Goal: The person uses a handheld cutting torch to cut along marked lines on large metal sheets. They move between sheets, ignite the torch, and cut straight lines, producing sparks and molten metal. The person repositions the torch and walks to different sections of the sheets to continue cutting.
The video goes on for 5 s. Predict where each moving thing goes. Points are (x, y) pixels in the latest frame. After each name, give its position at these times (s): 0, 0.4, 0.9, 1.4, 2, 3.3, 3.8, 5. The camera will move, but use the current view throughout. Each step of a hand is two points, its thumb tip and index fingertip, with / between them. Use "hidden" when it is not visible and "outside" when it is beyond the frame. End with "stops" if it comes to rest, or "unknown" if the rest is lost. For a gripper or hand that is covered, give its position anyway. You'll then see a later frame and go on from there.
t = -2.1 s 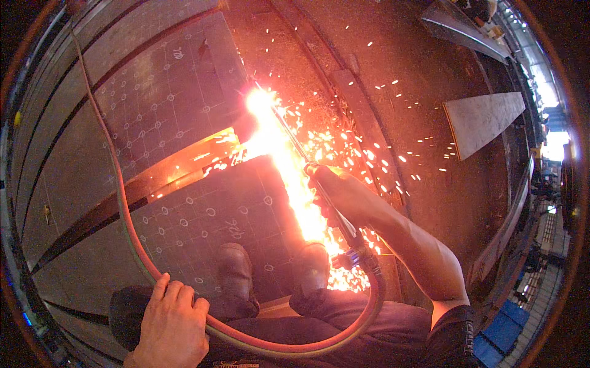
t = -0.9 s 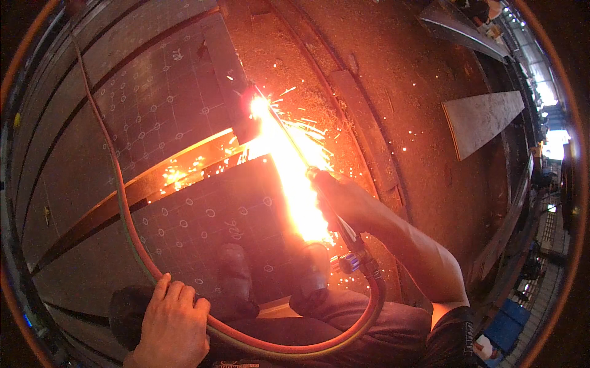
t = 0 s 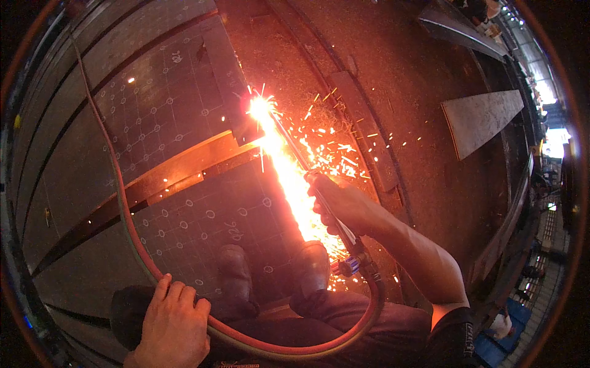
cutting torch: (312, 178) (313, 180) (313, 181) (313, 183) (313, 184) (312, 189) (327, 155) (293, 135)
red and green gas hose: (157, 278) (158, 277) (158, 277) (157, 278) (158, 278) (158, 277) (153, 274) (193, 249)
left hand: (203, 327)/(201, 313) (203, 330)/(202, 314) (204, 329)/(203, 313) (204, 326)/(202, 313) (203, 325)/(202, 313) (202, 326)/(201, 314) (204, 329)/(199, 304) (215, 297)/(217, 280)
right hand: (314, 176)/(312, 203) (314, 185)/(313, 199) (316, 180)/(317, 205) (316, 182)/(315, 206) (313, 191)/(314, 209) (316, 185)/(314, 209) (315, 165)/(311, 168) (285, 145)/(284, 153)

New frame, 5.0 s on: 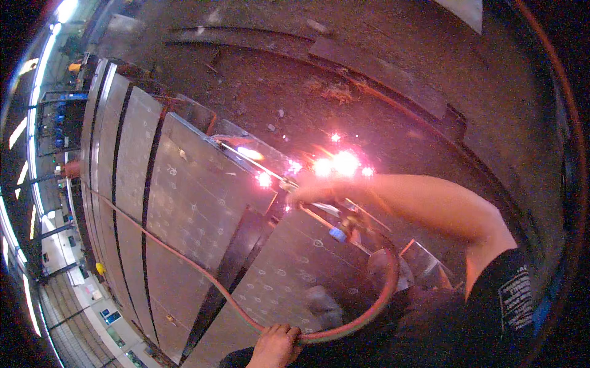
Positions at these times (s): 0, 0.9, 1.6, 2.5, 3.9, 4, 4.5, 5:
cutting torch: (290, 187) (244, 168) (236, 115) hidden hidden hidden hidden hidden
red and green gas hose: (258, 328) (249, 326) (236, 334) hidden hidden hidden outside hidden
left hand: (298, 346)/(296, 333) (293, 335)/(290, 323) (304, 338)/(299, 329) outside outside outside (116, 363)/(119, 367) (98, 355)/(101, 361)
right hand: (288, 205)/(297, 205) (247, 179)/(253, 174) (230, 128)/(241, 134) unknown

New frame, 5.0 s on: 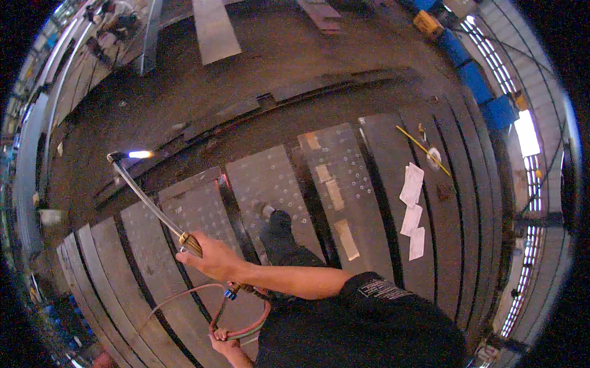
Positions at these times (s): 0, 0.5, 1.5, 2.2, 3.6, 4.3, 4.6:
cutting torch: (186, 239) (204, 159) (146, 193) (76, 356) outside outside outside
red and green gas hose: (213, 327) (208, 285) (241, 289) (227, 360) outside outside outside
left hand: (208, 330)/(212, 329) (199, 311)/(205, 316) (260, 310)/(265, 311) (320, 331)/(318, 326) outside outside outside
right hand: (180, 254)/(190, 236) (196, 163)/(203, 169) (144, 201)/(150, 200) outside/(90, 367) outside outside outside

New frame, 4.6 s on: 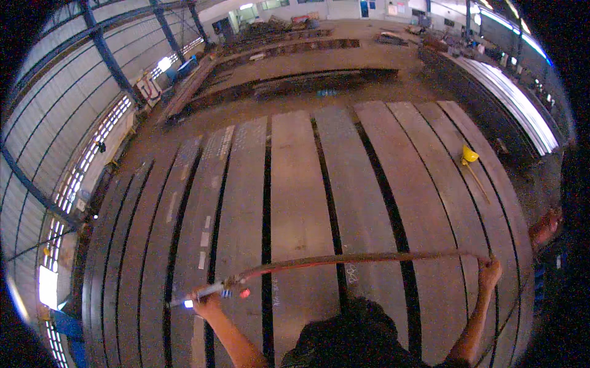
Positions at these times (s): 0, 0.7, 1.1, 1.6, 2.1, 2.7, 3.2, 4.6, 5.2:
cutting torch: (195, 296) (169, 248) (160, 197) (150, 197) (163, 139) (199, 96) (198, 93) (202, 177) (204, 269)
red and green gas hose: (415, 256) (294, 133) (269, 116) (244, 97) (237, 105) (221, 88) (237, 81) (375, 114) (417, 143)
left hand: (197, 290)/(198, 290) (168, 246)/(165, 247) (158, 193)/(159, 194) (150, 191)/(149, 196) (160, 138)/(163, 139) (197, 95)/(201, 96) (197, 89)/(201, 92) (313, 204)/(313, 204) (358, 226)/(357, 224)
right hand: (480, 261)/(490, 255) (338, 129)/(346, 131) (321, 122)/(327, 125) (265, 94)/(272, 95) (264, 112)/(270, 112) (227, 92)/(231, 92) (207, 94)/(208, 97) (208, 169)/(206, 174) (205, 264)/(209, 260)

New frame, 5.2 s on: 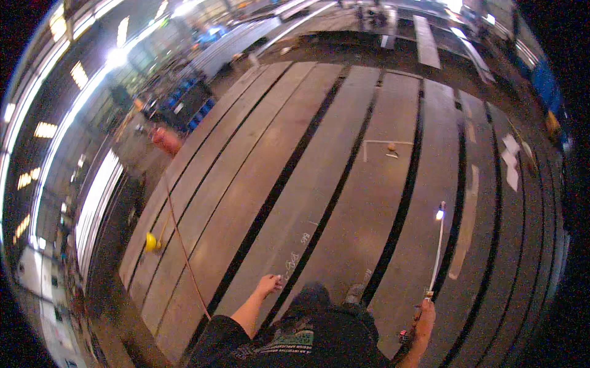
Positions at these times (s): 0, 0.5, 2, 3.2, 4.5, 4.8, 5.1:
cutting torch: (430, 295) (416, 186) (398, 52) (435, 76) (435, 86) stops
red and green gas hose: (187, 262) (193, 179) (381, 55) (418, 62) (419, 87) stops
left hand: (280, 277)/(280, 280) (286, 278)/(285, 284) (335, 82)/(333, 84) (414, 74)/(416, 77) (413, 88)/(414, 88) stops
right hand: (427, 299)/(422, 305) (414, 189)/(419, 200) (396, 50)/(395, 56) (431, 72)/(434, 78) (432, 79)/(434, 87) stops

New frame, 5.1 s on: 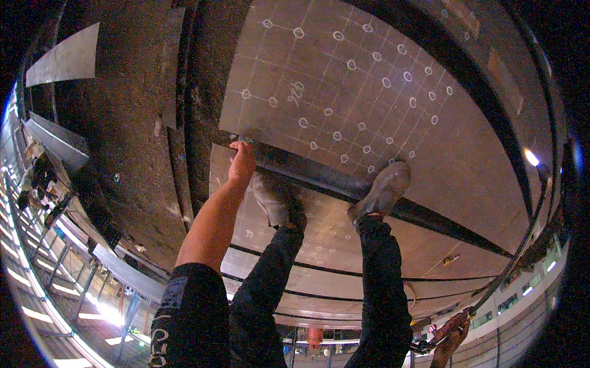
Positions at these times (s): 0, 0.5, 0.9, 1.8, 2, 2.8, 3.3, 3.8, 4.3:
cutting torch: (470, 312) (468, 311) (471, 306) (467, 302) (465, 306) (461, 340) (474, 329) (460, 308) (444, 311)
red and green gas hose: (414, 294) (414, 291) (417, 288) (417, 291) (421, 302) outside (446, 367) (383, 342) (428, 302)
flat metal strip: (219, 175) (218, 172) (219, 173) (221, 182) (215, 211) (215, 227) (238, 140) (286, 23) (454, 36)
left hand: (236, 158)/(239, 150) (239, 158)/(234, 156) (238, 157)/(235, 155) (251, 181)/(250, 175) (235, 217)/(237, 212) (178, 294)/(174, 277) (232, 259)/(192, 231) outside (463, 8)/outside
right hand: (457, 322)/(455, 319) (456, 329)/(458, 314) (458, 324)/(460, 313) (453, 321)/(463, 305) (448, 325)/(462, 308) (449, 346)/(459, 334) (467, 341)/(468, 327) (453, 315)/(447, 301) (446, 312)/(438, 309)

